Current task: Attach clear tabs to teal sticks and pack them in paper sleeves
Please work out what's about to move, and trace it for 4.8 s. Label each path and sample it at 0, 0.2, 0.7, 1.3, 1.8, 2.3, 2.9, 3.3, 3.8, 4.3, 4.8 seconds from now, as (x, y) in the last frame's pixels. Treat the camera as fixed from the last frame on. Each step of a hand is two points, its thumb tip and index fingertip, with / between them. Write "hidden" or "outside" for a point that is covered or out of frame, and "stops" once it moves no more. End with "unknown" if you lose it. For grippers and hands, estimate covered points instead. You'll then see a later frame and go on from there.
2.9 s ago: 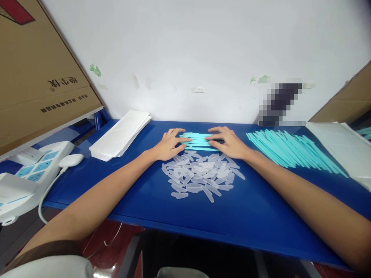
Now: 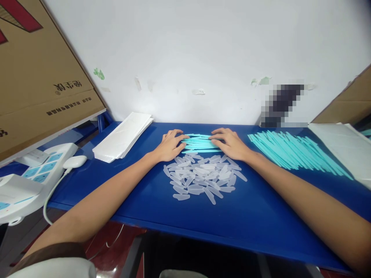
teal stick: hidden hidden hidden hidden hidden (204, 150) (209, 132) (205, 136) (204, 136) (203, 136) (205, 143)
clear plastic tab: hidden hidden hidden hidden (191, 154) (183, 150) (181, 134) (187, 136) (187, 135) (186, 134) (191, 143)
left hand: (186, 143)/(190, 138) (186, 142)/(189, 136) (185, 140)/(187, 136) (189, 141)/(185, 133) (191, 152)/(195, 154) (181, 152)/(182, 153) (185, 134)/(185, 133) (189, 140)/(185, 138) (188, 138)/(186, 137) (187, 136)/(185, 135) (192, 145)/(193, 144)
right hand: (212, 140)/(207, 141) (211, 141)/(205, 140) (212, 138)/(207, 136) (210, 143)/(206, 136) (216, 141)/(215, 144) (219, 147)/(221, 150) (220, 141)/(224, 145) (220, 141)/(223, 143) (219, 143)/(222, 146) (219, 142)/(222, 145) (216, 145)/(219, 147)

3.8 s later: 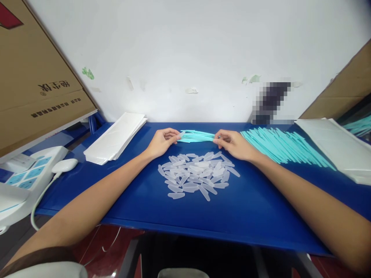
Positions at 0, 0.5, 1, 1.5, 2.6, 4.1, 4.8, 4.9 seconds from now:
teal stick: (197, 134) (197, 134) (199, 142) (199, 146) (200, 151) stops
clear plastic tab: (181, 134) (180, 134) (185, 142) (187, 146) hidden (183, 150) stops
clear plastic tab: hidden hidden hidden hidden (193, 156) (178, 130) (179, 134) (181, 139)
left hand: (182, 137)/(180, 136) (181, 135)/(179, 134) (186, 144)/(187, 143) (186, 147)/(188, 146) (195, 158)/(195, 158) (178, 134)/(177, 131) (179, 137)/(179, 134) (182, 141)/(183, 138)

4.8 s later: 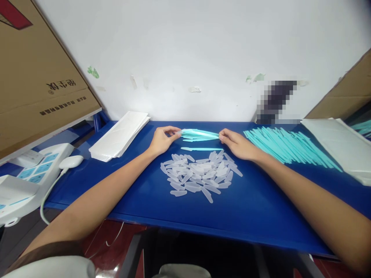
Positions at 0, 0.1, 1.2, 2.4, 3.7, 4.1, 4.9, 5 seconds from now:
teal stick: (201, 133) (201, 137) (202, 146) stops
teal stick: hidden hidden hidden (205, 127) (199, 132) (199, 132) (200, 138) (200, 139)
clear plastic tab: (182, 132) (184, 137) (188, 146) (185, 146) stops
clear plastic tab: hidden hidden hidden (183, 126) (178, 129) (179, 130) (185, 137) (185, 138)
left hand: (182, 135)/(182, 132) (185, 139)/(186, 136) (191, 150)/(191, 151) (184, 128)/(185, 116) (179, 125)/(177, 131) (179, 125)/(177, 130) (187, 137)/(185, 139) (187, 137)/(185, 140)
right hand: (220, 136)/(223, 141) (219, 137)/(222, 142) (219, 139)/(215, 140) (219, 136)/(221, 140) (219, 137)/(219, 140) (219, 136)/(220, 140) (216, 140)/(218, 142) (216, 140)/(218, 142)

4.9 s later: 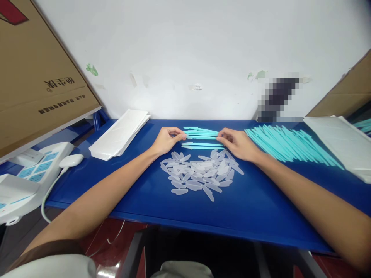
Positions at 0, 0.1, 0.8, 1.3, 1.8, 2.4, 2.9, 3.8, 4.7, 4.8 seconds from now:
clear plastic tab: hidden hidden hidden (190, 152) (188, 152) (183, 135) (184, 134) (183, 134) (186, 135) (187, 136)
left hand: (188, 135)/(185, 138) (188, 136)/(185, 138) (186, 139)/(188, 136) (193, 150)/(192, 153) (189, 156)/(186, 158) (183, 135)/(183, 135) (183, 135)/(184, 136) (182, 133)/(183, 134) (185, 135)/(187, 135) (187, 135)/(188, 135)
right hand: (217, 138)/(219, 141) (217, 138)/(219, 141) (223, 137)/(215, 136) (222, 136)/(219, 137) (221, 136)/(220, 139) (225, 132)/(224, 135) (226, 130)/(225, 135) (226, 130)/(226, 135) (224, 131)/(224, 135) (221, 132)/(221, 137)

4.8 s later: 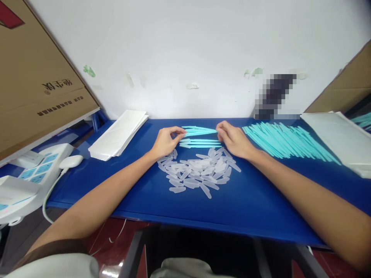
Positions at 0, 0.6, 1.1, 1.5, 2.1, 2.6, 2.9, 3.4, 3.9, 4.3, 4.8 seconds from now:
teal stick: (200, 133) (197, 140) (197, 141) (197, 141) (197, 141) hidden hidden hidden hidden hidden hidden
clear plastic tab: hidden hidden (177, 151) (176, 145) (173, 138) (177, 133) (178, 133) (180, 134) (179, 141) stops
clear plastic tab: hidden hidden hidden hidden hidden hidden hidden hidden hidden (174, 148) (173, 132)
left hand: (184, 134)/(186, 134) (179, 144)/(179, 144) (180, 150)/(176, 151) (176, 147)/(176, 147) (172, 138)/(172, 138) (176, 135)/(177, 134) (176, 134)/(177, 133) (179, 134)/(181, 133) (176, 145)/(174, 145) (175, 149)/(173, 149) (172, 134)/(173, 135)
right hand: (219, 131)/(218, 135) (222, 128)/(222, 130) (216, 133)/(211, 133) (213, 134)/(211, 135) (213, 135)/(214, 136) (218, 131)/(218, 134) (217, 132)/(217, 134) (213, 132)/(212, 134) (214, 135)/(210, 136) (217, 135)/(217, 137) (219, 135)/(219, 137)

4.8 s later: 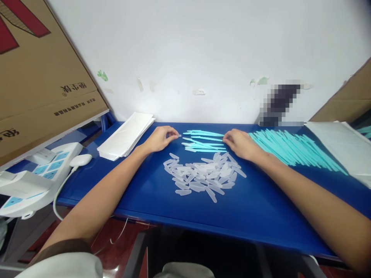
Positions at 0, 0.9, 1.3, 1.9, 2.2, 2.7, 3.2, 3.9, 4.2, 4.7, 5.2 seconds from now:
clear plastic tab: (179, 135) (185, 136) (187, 140) hidden hidden hidden hidden hidden hidden hidden hidden
clear plastic tab: hidden hidden hidden (176, 155) (174, 152) (177, 138) (184, 134) (186, 138) (185, 138) hidden hidden
clear plastic tab: hidden hidden hidden hidden hidden hidden hidden hidden hidden (207, 160) (192, 137)
left hand: (178, 137)/(179, 138) (188, 139)/(187, 136) (188, 143)/(189, 138) (177, 156)/(173, 156) (175, 154)/(173, 154) (179, 139)/(181, 129) (182, 134)/(185, 133) (186, 137)/(187, 137) (185, 138)/(185, 139) (203, 160)/(207, 161) (191, 140)/(193, 141)
right hand: (224, 139)/(224, 141) (221, 140)/(221, 143) (222, 136)/(218, 134) (218, 136)/(217, 138) (219, 137)/(219, 139) (221, 137)/(221, 140) (224, 133)/(224, 135) (222, 135)/(220, 137) (223, 134)/(220, 133) (223, 136)/(219, 138) (223, 137)/(219, 136)

